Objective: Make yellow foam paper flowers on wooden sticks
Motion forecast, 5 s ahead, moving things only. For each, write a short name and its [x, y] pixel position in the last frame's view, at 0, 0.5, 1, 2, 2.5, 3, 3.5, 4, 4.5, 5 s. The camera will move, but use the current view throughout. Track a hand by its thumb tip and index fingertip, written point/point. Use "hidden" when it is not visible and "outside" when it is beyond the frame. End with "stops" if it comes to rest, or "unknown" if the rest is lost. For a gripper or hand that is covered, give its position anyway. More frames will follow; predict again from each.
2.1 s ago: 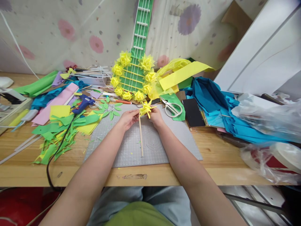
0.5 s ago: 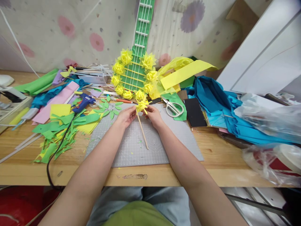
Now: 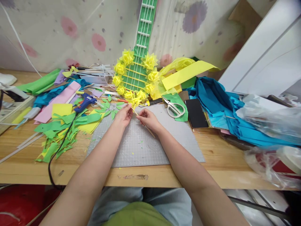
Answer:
yellow foam flower: [135, 102] [134, 104] [134, 104] [131, 109] stops
wooden stick: [143, 124] [143, 122] [142, 119] [140, 116] stops
left hand: [131, 105]/[129, 104] [131, 104]/[129, 105] [131, 105]/[130, 105] [131, 110]/[125, 107] [130, 109]/[127, 111] [129, 108]/[127, 108] [129, 113]/[124, 108] stops
right hand: [136, 116]/[140, 115] [138, 115]/[138, 117] [138, 114]/[139, 117] [139, 116]/[140, 116] [139, 115]/[140, 115] [139, 115]/[139, 115] [138, 116]/[139, 117] [140, 115]/[140, 117] [142, 113]/[140, 115] [139, 113]/[140, 114]

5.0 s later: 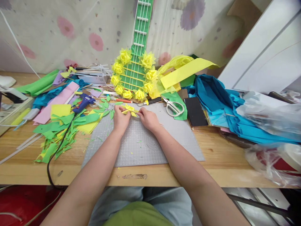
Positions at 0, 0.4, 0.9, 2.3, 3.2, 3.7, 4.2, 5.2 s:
yellow foam flower: [130, 110] [130, 110] [129, 110] [129, 107] [130, 108] [129, 108] [130, 109] [126, 104]
wooden stick: [138, 114] [138, 114] [137, 114] [142, 116] hidden hidden hidden [132, 113]
left hand: [128, 112]/[123, 108] [128, 112]/[123, 110] [125, 110]/[120, 108] [129, 108]/[130, 111] [129, 108]/[128, 110] [129, 109]/[128, 111] [128, 109]/[128, 111] [127, 107]/[126, 108]

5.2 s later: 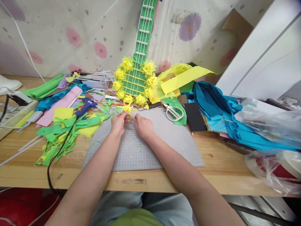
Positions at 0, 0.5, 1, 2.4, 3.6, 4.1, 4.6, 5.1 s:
yellow foam flower: [127, 109] [134, 114] [140, 112] stops
wooden stick: [133, 117] [148, 119] [150, 118] [150, 118] [149, 118] [148, 118] [146, 118] [148, 116]
left hand: [129, 112]/[128, 113] [135, 117]/[133, 118] [138, 119]/[135, 115] [134, 119]/[135, 112] [136, 118]/[136, 111] [134, 117]/[131, 114] stops
right hand: [134, 119]/[136, 120] [140, 119]/[142, 116] [145, 117]/[145, 117] [146, 116]/[145, 117] [144, 116]/[144, 117] [142, 117]/[142, 118] [141, 117]/[141, 119] [144, 115]/[144, 116]

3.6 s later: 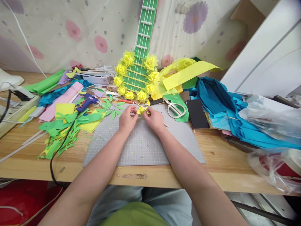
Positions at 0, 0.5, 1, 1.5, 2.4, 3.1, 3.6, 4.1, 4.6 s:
yellow foam flower: [141, 110] [140, 110] [139, 110] [140, 110] [139, 111] [137, 112] [138, 113] [139, 116] [141, 117]
wooden stick: [150, 114] [149, 114] [147, 115] [149, 113] [147, 114] [147, 115] [147, 115] [148, 117] [154, 121]
left hand: [137, 114]/[137, 107] [134, 113]/[132, 110] [133, 112]/[132, 110] [135, 112]/[134, 110] [137, 116]/[137, 112] [137, 116]/[137, 112] [136, 115]/[137, 115] stops

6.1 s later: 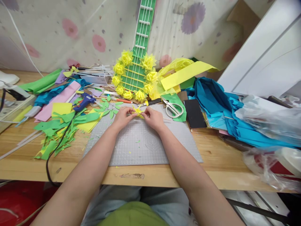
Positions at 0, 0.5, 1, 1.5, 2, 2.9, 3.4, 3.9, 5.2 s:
yellow foam flower: [138, 112] [136, 112] [136, 114] [139, 107] [138, 105] [142, 104] [142, 104] [140, 105] [135, 105]
left hand: [137, 114]/[135, 112] [133, 112]/[132, 113] [134, 113]/[132, 114] [137, 110]/[137, 113] [134, 110]/[134, 110] [136, 110]/[137, 110] [136, 112]/[136, 111] [136, 112]/[137, 111] [132, 109]/[130, 108]
right hand: [142, 114]/[144, 115] [137, 114]/[141, 115] [137, 115]/[142, 116] [140, 110]/[144, 113] [137, 111]/[141, 113] [139, 115]/[141, 109] [141, 112]/[143, 111] [142, 111]/[146, 110] [139, 118]/[142, 118]

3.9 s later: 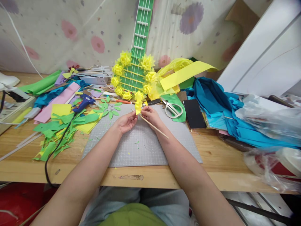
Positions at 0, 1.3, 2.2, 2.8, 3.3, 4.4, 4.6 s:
yellow foam flower: [139, 106] [134, 106] [131, 106] [131, 110] stops
wooden stick: [153, 126] [149, 125] [143, 122] [138, 117] stops
left hand: [135, 113]/[136, 112] [131, 109]/[129, 109] [128, 109]/[125, 109] [128, 112]/[124, 109] [124, 112]/[120, 108] [121, 111]/[119, 107] [126, 114]/[124, 108]
right hand: [141, 111]/[145, 111] [137, 119]/[141, 119] [136, 116]/[137, 120] [136, 116]/[138, 119] [135, 117]/[136, 119] [136, 117]/[138, 119] [138, 117]/[139, 118]

